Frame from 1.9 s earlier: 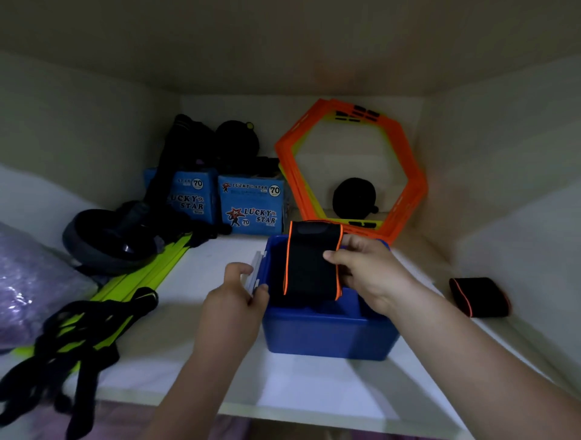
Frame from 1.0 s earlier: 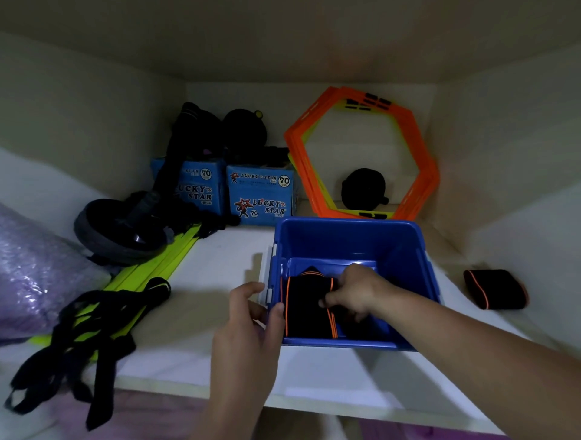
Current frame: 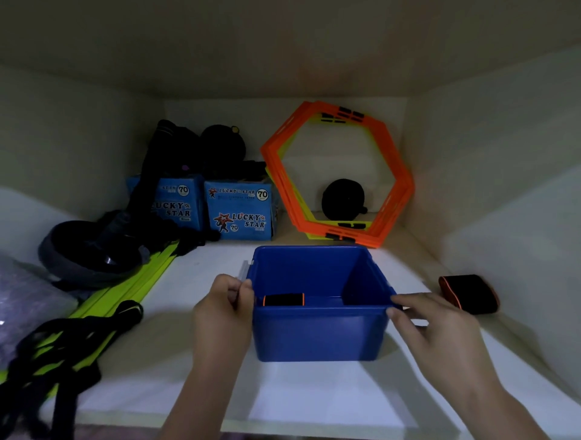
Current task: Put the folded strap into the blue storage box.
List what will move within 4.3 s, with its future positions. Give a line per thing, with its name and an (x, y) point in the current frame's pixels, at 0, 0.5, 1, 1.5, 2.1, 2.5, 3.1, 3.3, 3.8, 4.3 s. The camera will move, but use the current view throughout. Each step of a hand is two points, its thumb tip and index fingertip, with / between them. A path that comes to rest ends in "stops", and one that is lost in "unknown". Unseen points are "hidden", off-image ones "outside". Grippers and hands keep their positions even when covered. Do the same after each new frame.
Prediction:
folded black strap with orange trim: (469, 294) (469, 294) (494, 289) (474, 287) (481, 262) (473, 225) (356, 262) (344, 267) (334, 301) (329, 319)
left hand: (242, 282)/(244, 298) (297, 252)/(297, 264) (476, 252)/(462, 253) (464, 283)/(445, 282) (468, 256)/(462, 253) (446, 219)/(465, 206) (276, 268)/(276, 263) (256, 285)/(258, 277) (252, 316)/(258, 296) (249, 328)/(258, 307)
right hand: (394, 313)/(390, 302) (432, 284)/(435, 277) (483, 285)/(488, 278) (478, 293)/(475, 288) (490, 273)/(491, 265) (472, 227)/(462, 228) (369, 261)/(359, 246) (358, 266)/(349, 252) (343, 286)/(352, 255) (347, 313)/(358, 272)

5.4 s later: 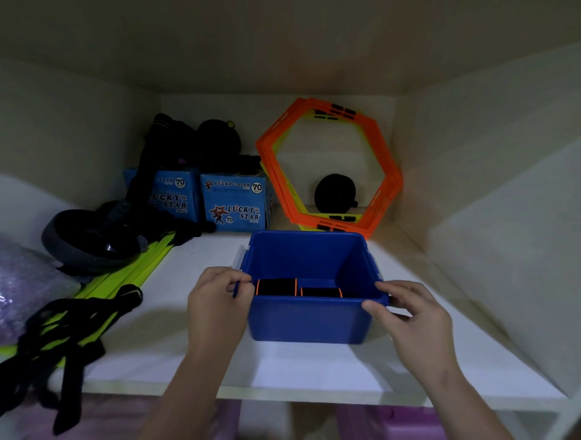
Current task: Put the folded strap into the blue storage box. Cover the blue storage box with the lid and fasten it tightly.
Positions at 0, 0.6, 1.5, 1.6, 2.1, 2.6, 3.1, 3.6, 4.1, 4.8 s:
blue storage box: (310, 288) (314, 298) (408, 132) stops
blue lid with handle: hidden hidden outside outside outside outside outside outside (354, 167) (314, 265)
left hand: (239, 288)/(248, 284) (242, 291)/(250, 291) (332, 151)/(325, 153) (346, 107)/(338, 103) outside outside outside (308, 117)/(309, 92) (280, 261)/(275, 246) (262, 308)/(263, 295)
right hand: (369, 307)/(375, 286) (375, 310)/(382, 290) (407, 156)/(415, 138) (434, 109)/(445, 89) outside outside outside (498, 121)/(505, 101) (418, 265)/(420, 252) (369, 315)/(364, 300)

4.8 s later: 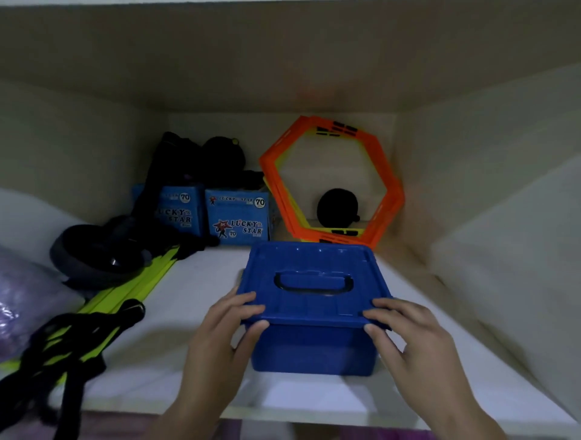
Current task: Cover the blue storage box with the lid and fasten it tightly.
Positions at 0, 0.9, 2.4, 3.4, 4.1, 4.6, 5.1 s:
blue storage box: (314, 337) (314, 337) (326, 331) (312, 335) (303, 338) stops
blue lid with handle: (313, 282) (314, 288) (327, 287) (310, 288) stops
left hand: (262, 325)/(263, 312) (269, 316)/(269, 313) (363, 303)/(352, 269) (259, 268)/(249, 256) (230, 288)/(246, 287) (251, 285)/(258, 288) (258, 285)/(257, 287)
right hand: (369, 334)/(364, 319) (377, 323)/(369, 303) (377, 274)/(357, 281) (318, 296)/(327, 267) (319, 310)/(330, 291) stops

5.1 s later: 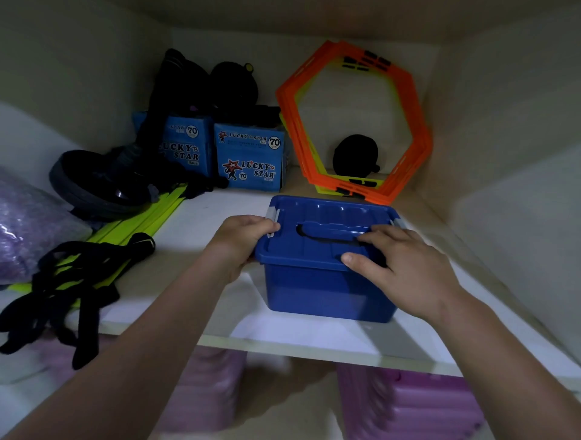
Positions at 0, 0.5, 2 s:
blue storage box: (330, 281) (338, 283) (236, 210)
blue lid with handle: (331, 232) (340, 235) (238, 177)
left hand: (277, 225)/(276, 227) (296, 256)/(258, 212) (199, 193)/(202, 180)
right hand: (348, 253)/(355, 234) (417, 262)/(424, 227) (274, 201)/(282, 187)

